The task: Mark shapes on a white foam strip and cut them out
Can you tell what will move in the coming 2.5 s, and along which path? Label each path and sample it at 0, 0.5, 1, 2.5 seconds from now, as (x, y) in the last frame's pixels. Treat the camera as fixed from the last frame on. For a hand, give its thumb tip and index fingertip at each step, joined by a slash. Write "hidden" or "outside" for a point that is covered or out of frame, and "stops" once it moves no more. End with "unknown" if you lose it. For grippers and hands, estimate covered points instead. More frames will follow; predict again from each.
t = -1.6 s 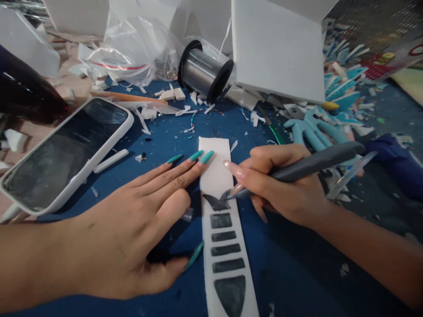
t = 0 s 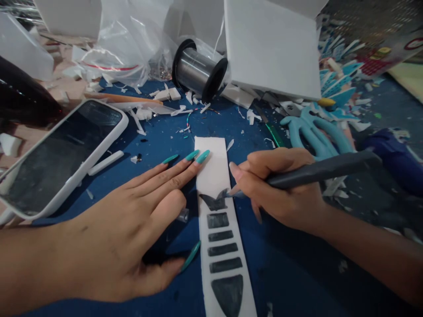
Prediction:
right hand: (231, 173)/(289, 194) (229, 178)/(284, 204) (228, 180)/(286, 208) (239, 164)/(289, 196)

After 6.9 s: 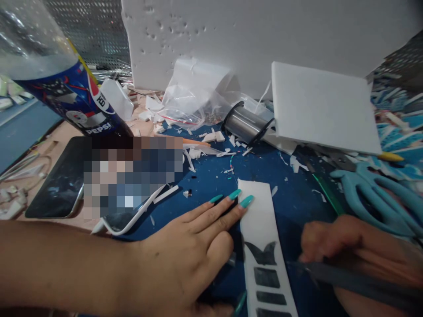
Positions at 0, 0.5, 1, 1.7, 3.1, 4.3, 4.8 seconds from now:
grey marker pen: hidden hidden (360, 284) (361, 254) (359, 256) (360, 255) (356, 267)
left hand: outside/(221, 253) (220, 290)/(231, 249) (206, 259)/(231, 231) (207, 260)/(219, 241) (208, 257)/(219, 245) (210, 253)/(219, 239) (217, 265)/(231, 258)

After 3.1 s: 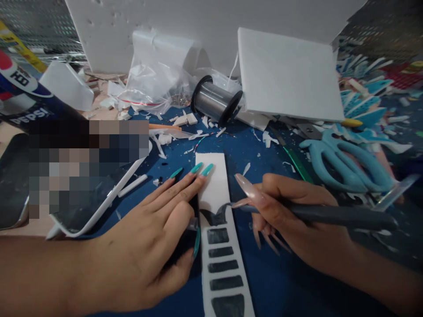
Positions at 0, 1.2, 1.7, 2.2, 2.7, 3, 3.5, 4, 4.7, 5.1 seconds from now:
grey marker pen: (314, 214) (314, 212) (308, 221) (289, 220) (286, 220) (287, 221) (292, 218) (309, 258) (271, 288) outside
small translucent marker cap: (193, 224) (193, 224) (193, 224) (193, 224) (193, 224) (193, 224) (193, 224) (193, 224) (184, 243) (179, 298)
left hand: (184, 241)/(194, 227) (185, 236)/(193, 221) (188, 247)/(199, 237) (202, 314)/(206, 219) outside/(197, 228) outside/(197, 229) (206, 314)/(197, 232) outside/(198, 230) (169, 255)/(186, 248) unknown
right hand: (244, 190)/(267, 228) (247, 191)/(271, 227) (235, 222)/(263, 217) (223, 216)/(253, 232) (221, 216)/(253, 233) (219, 217)/(254, 237) (225, 213)/(264, 236) (280, 247)/(245, 246) unknown

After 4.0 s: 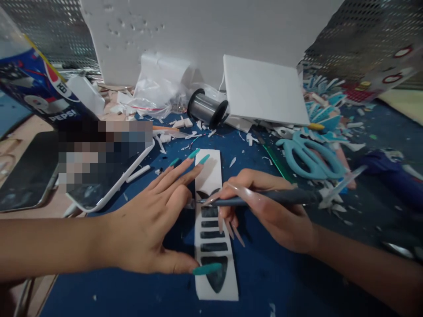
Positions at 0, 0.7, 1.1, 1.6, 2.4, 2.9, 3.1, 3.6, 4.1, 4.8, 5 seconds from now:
grey marker pen: (261, 199) (241, 227) (218, 264) (251, 149) (239, 157) stops
white foam strip with fishbone drawing: (212, 219) (212, 219) (212, 219) (212, 219) (213, 220) (201, 185) (199, 182) stops
green utility knife: (276, 160) (276, 160) (276, 160) (277, 160) (278, 160) (261, 184) (251, 198) (243, 193) (248, 184) (279, 150) (268, 159)
small translucent marker cap: (190, 203) (181, 213) (177, 246) hidden hidden hidden hidden hidden hidden hidden hidden
left hand: (200, 278)/(193, 207) (171, 208)/(183, 211) (177, 263)/(182, 249) (197, 254)/(184, 149) (196, 308)/(209, 177) (190, 249)/(200, 163) (193, 248)/(199, 161) (192, 226)/(187, 145) (179, 194)/(174, 143) (193, 226)/(179, 152) (197, 243)/(183, 153)
right hand: (241, 189)/(225, 202) (241, 198)/(222, 223) (256, 294)/(265, 304) (244, 156)/(259, 162) (272, 157)/(273, 145) unknown

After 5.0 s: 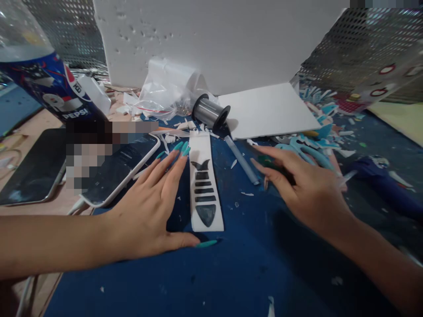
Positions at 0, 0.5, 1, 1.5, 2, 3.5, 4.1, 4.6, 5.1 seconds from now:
white foam strip with fishbone drawing: (204, 180) (209, 183) (210, 182) (208, 187) stops
green utility knife: (268, 161) (244, 185) (245, 184) (236, 197) (227, 213) (223, 214) (224, 214) (226, 213) (228, 214)
left hand: (201, 239)/(191, 153) (199, 235)/(197, 157) (207, 253)/(206, 146) (204, 252)/(207, 152) (205, 251)/(206, 153) (212, 257)/(210, 158) (214, 250)/(208, 156) (213, 252)/(204, 156) (211, 248)/(207, 158)
right hand: (264, 165)/(252, 151) (243, 186)/(227, 185) (240, 186)/(225, 183) (253, 205)/(219, 188) (264, 211)/(212, 208) (270, 219)/(218, 212) (267, 217)/(213, 214) (267, 214)/(214, 211) (262, 210)/(214, 211)

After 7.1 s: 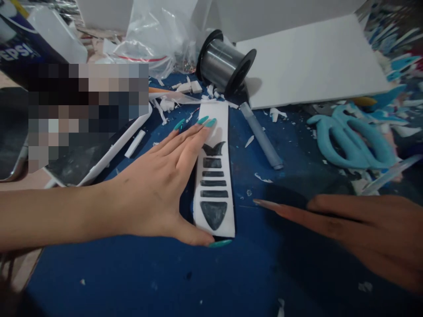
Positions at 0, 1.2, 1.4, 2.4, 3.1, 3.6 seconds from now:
white foam strip with fishbone drawing: (213, 169) (212, 169) (212, 169) (214, 168) (212, 178) (211, 178)
green utility knife: (274, 210) (237, 204) (235, 204) (256, 204) (257, 210) (263, 177)
left hand: (217, 247)/(211, 129) (216, 238)/(211, 131) (215, 242)/(213, 132) (213, 237)/(213, 132) (211, 261)/(215, 139) (211, 261)/(217, 140)
right hand: (333, 216)/(280, 205) (296, 208)/(222, 200) (296, 208)/(221, 200) (308, 202)/(247, 202) (313, 218)/(244, 203) (301, 190)/(251, 166)

